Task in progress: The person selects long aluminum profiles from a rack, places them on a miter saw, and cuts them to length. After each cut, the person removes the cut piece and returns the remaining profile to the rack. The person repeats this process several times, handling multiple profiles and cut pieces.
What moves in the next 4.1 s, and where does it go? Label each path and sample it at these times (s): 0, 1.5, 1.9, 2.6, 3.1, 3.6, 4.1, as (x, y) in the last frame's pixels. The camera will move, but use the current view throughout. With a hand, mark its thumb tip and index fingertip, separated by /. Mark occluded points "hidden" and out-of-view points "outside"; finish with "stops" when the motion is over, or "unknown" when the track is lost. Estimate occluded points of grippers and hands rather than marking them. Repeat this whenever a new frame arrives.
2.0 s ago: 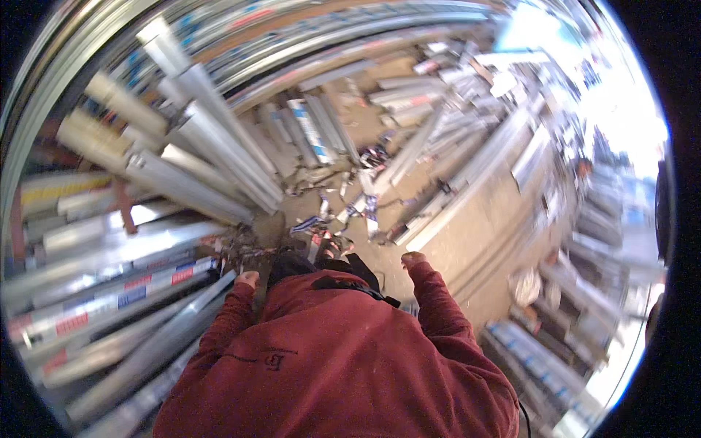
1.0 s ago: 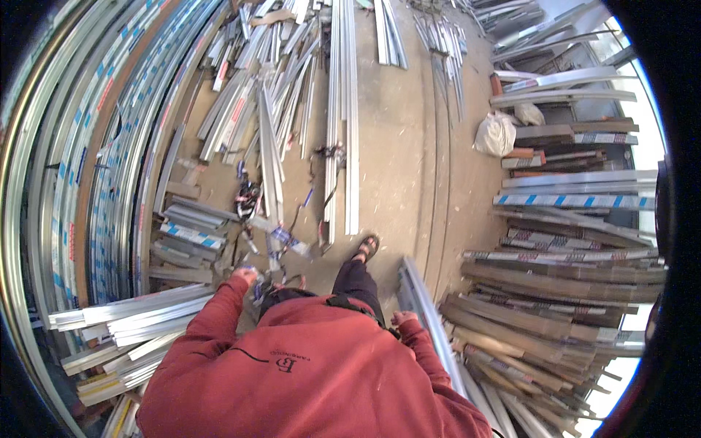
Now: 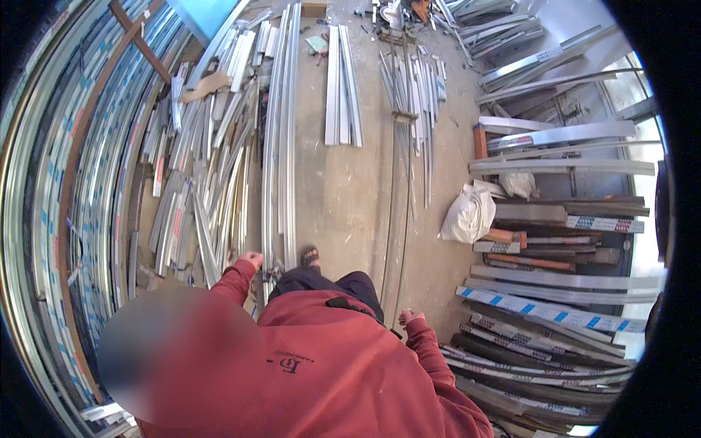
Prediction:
bundle of silver aluminum profiles: (343, 83) (341, 101) (342, 96) (346, 74) (355, 96) (354, 68) (357, 3)
left hand: (263, 256)/(262, 260) (331, 131)/(322, 135) (336, 122)/(332, 130) (347, 106)/(343, 111) (337, 132)/(331, 131) (348, 116)/(342, 114) (351, 20)/(351, 17)
right hand: (402, 310)/(399, 316) (347, 132)/(358, 131) (345, 124)/(346, 131) (359, 104)/(352, 114) (364, 114)/(364, 121) (363, 94)/(363, 101) (376, 9)/(371, 14)

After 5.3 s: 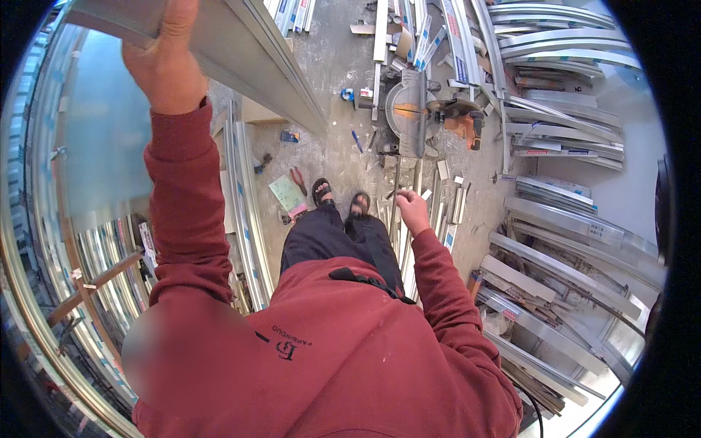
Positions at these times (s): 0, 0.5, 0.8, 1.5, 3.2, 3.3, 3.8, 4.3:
bundle of silver aluminum profiles: (241, 55) outside outside outside outside outside outside hidden
left hand: (185, 4)/outside outside outside/(216, 0) outside/(239, 4) outside outside unknown
right hand: (398, 198)/(398, 194) (394, 193)/(393, 195) (404, 161)/(401, 163) (405, 113)/(404, 116) outside outside outside outside

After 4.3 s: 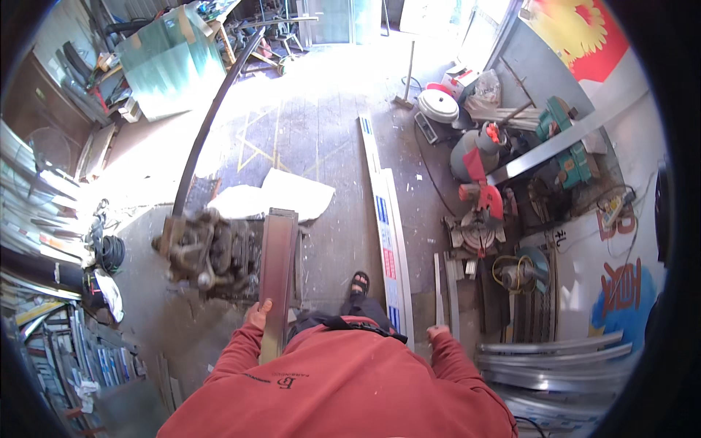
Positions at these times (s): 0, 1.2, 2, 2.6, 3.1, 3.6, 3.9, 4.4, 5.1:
bundle of silver aluminum profiles: (276, 287) (293, 77) (342, 16) (384, 6) (413, 1) outside (453, 1) (475, 17) (515, 33)
left hand: (269, 300)/(265, 298) (292, 74)/(290, 86) (340, 14)/(336, 20) (383, 4)/(379, 9) outside/(409, 2) outside outside/(449, 1) (473, 15)/(469, 16) (514, 30)/(511, 33)
right hand: (427, 329)/(428, 331) (405, 108)/(405, 111) (404, 53)/(404, 56) (436, 25)/(436, 27) (445, 30)/(446, 32) (456, 15)/(457, 18) (472, 31)/(472, 33) (495, 49)/(494, 49) (528, 64)/(527, 64)

